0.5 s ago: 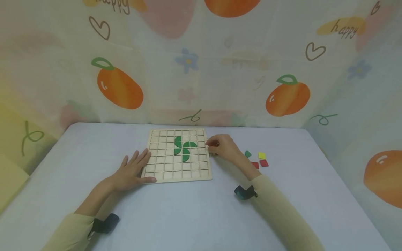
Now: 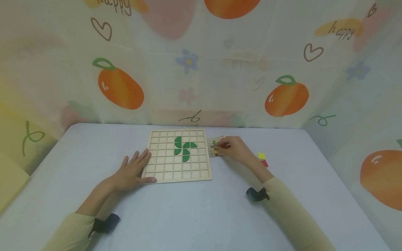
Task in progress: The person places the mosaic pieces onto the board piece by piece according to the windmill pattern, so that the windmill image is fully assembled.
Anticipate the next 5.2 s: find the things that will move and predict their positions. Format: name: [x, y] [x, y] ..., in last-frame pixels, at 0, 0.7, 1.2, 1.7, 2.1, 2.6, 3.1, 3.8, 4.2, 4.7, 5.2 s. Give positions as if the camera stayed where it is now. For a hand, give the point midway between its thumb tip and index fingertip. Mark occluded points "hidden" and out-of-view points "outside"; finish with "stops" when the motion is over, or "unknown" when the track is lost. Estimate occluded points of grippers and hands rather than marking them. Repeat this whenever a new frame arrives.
green quarter-circle tile: hidden hidden [247, 153] [246, 153] [245, 153] [242, 153] [235, 150] [216, 144] [206, 147] [195, 146] [186, 149]
right hand: [214, 149] [237, 151] [241, 154] [239, 154] [239, 154] [237, 154] [230, 149] [214, 144] [200, 145] [190, 145] [180, 147]

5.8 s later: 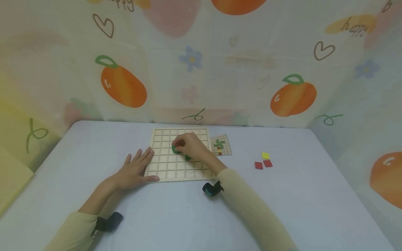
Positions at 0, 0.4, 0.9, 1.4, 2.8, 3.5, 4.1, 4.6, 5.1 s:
right hand: [170, 147] [170, 147] [169, 146] [165, 149] [186, 145] [205, 148] [225, 152] [244, 159] [253, 164]

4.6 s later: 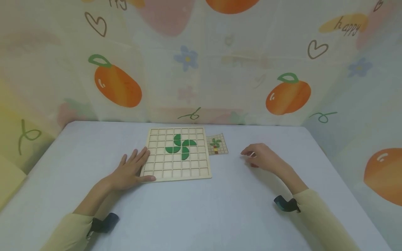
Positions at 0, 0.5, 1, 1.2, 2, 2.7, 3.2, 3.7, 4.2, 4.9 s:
red square tile: [254, 165] [254, 163] [255, 163] [255, 164] [247, 161] [234, 157] [223, 156] [208, 155] [194, 156] [177, 156]
right hand: [240, 157] [249, 162] [248, 163] [249, 164] [241, 160] [229, 156] [217, 155] [204, 155] [190, 155] [173, 155]

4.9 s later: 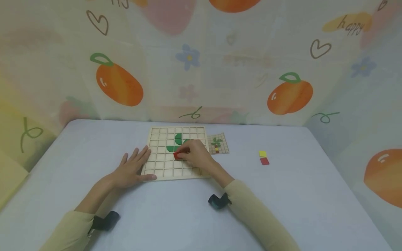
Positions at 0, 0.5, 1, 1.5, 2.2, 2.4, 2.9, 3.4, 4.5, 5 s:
right hand: [174, 154] [174, 153] [173, 154] [178, 152] [205, 146] [214, 145] [242, 144] [255, 150] [258, 152] [257, 154]

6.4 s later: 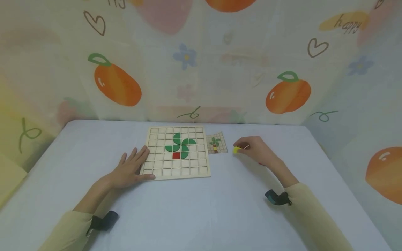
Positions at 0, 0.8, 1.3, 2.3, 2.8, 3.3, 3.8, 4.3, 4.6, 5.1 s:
yellow square tile: [237, 149] [213, 149] [198, 154] [178, 163] stops
right hand: [231, 149] [207, 147] [192, 151] [173, 160] [171, 160] [171, 160] [172, 160] [186, 156] [196, 153] [215, 150]

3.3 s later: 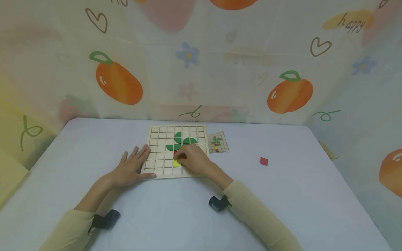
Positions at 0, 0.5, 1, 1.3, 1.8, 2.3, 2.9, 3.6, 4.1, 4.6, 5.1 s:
red square tile: [264, 161] [264, 161] [264, 161] [264, 161] [264, 161] hidden hidden [265, 160] [254, 158] [241, 156] [227, 156]
right hand: [172, 159] [174, 159] [187, 155] [197, 152] [216, 149] [232, 151] [254, 156] [260, 160] [251, 156] [237, 155] [223, 155]

